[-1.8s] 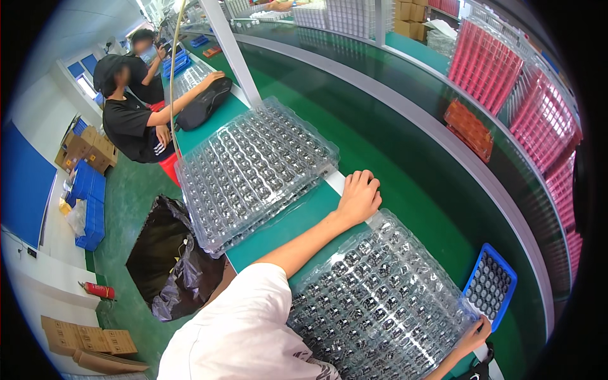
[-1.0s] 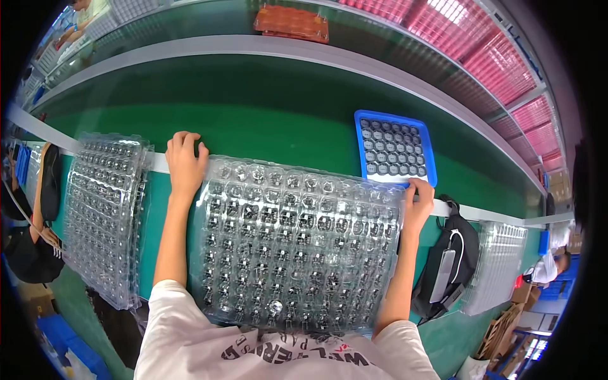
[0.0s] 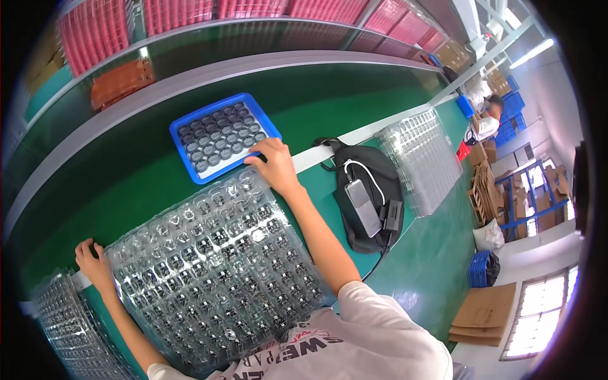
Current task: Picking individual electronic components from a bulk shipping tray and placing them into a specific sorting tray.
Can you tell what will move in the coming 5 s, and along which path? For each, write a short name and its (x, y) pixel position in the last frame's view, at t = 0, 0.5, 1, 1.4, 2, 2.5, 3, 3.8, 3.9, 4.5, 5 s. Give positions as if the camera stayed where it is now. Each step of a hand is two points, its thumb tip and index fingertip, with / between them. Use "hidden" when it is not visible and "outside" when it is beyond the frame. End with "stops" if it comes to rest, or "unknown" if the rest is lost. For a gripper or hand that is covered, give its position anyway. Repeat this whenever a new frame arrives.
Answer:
right hand: (248, 162)/(254, 152) (267, 145)/(266, 150) (273, 133)/(271, 127) (270, 135)/(268, 130) (272, 138)/(269, 134) (269, 138)/(268, 138) (273, 137)/(275, 134) (273, 140)/(274, 138) (272, 141)/(272, 137) (258, 151)/(257, 150) (257, 151)/(255, 148)

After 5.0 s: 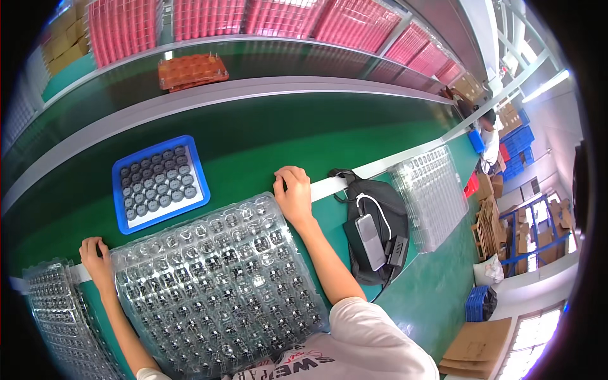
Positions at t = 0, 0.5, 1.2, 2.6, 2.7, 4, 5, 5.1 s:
left hand: (99, 243)/(98, 240) (99, 243)/(99, 241) (98, 243)/(98, 242) (94, 246)/(85, 239) (94, 246)/(84, 240) (102, 245)/(97, 239) stops
right hand: (279, 178)/(277, 175) (279, 179)/(278, 177) (280, 178)/(280, 177) (277, 181)/(277, 180) (277, 181)/(277, 181) (288, 178)/(287, 177) stops

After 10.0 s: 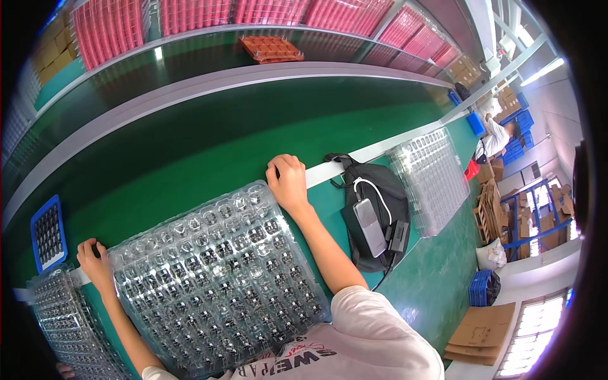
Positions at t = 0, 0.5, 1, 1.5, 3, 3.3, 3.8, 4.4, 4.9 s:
clear plastic tray of electronic components: (217, 281) (217, 281) (217, 281) (217, 281) (217, 281) (217, 281) (217, 281) (219, 272) (204, 279)
left hand: (96, 245)/(92, 242) (97, 245)/(93, 241) (111, 236)/(105, 232) (106, 237)/(100, 235) (110, 232)/(102, 232) (110, 227)/(101, 227) (98, 236)/(97, 233) (146, 308)/(121, 282) (155, 299)/(130, 277)

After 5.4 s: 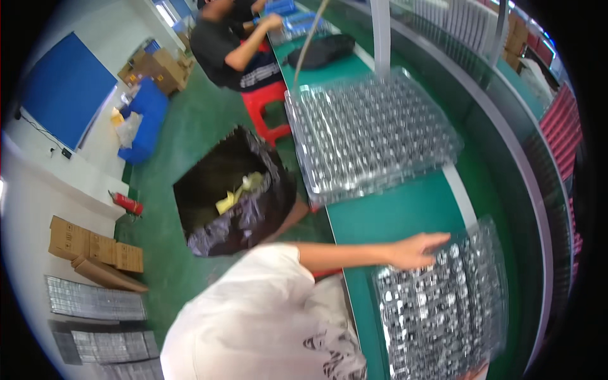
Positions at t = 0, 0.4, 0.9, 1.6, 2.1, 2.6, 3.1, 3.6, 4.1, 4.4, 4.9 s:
clear plastic tray of electronic components: (441, 309) (440, 312) (499, 333) (451, 310) (443, 307) (437, 312) (443, 308) (434, 311) (438, 308) (430, 320) (440, 314)
left hand: (432, 263)/(448, 236) (425, 268)/(446, 240) (457, 336)/(491, 290) (431, 269)/(450, 237) (428, 242)/(439, 220) (475, 237)/(483, 230) (466, 218)/(473, 212) (466, 239)/(472, 234) (468, 233)/(471, 230) (468, 240)/(475, 234) (442, 279)/(455, 274)
right hand: (470, 374)/(490, 363) (467, 376)/(484, 366) outside outside/(491, 379) (486, 368)/(498, 359) (489, 287)/(499, 279) (490, 346)/(501, 338) (490, 343)/(496, 338) (495, 338)/(500, 332) (492, 345)/(500, 336) (465, 354)/(474, 344)

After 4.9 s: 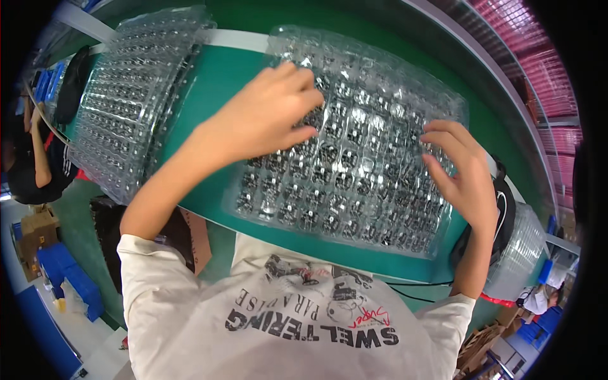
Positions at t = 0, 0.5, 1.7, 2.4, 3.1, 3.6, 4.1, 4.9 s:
small round black electronic component: hidden hidden (405, 183) (429, 191) hidden hidden hidden hidden
left hand: (304, 123)/(312, 103) (306, 121)/(303, 112) (291, 133)/(282, 122) (288, 139)/(280, 121) (307, 120)/(332, 102) (314, 176)/(330, 127) (318, 174)/(332, 125) (289, 183)/(300, 137)
right hand: (430, 160)/(429, 142) (399, 185)/(404, 178) (409, 191)/(415, 178) (425, 200)/(430, 183) (424, 175)/(433, 140) (365, 218)/(367, 171) (364, 249)/(363, 201) (327, 154)/(332, 110)

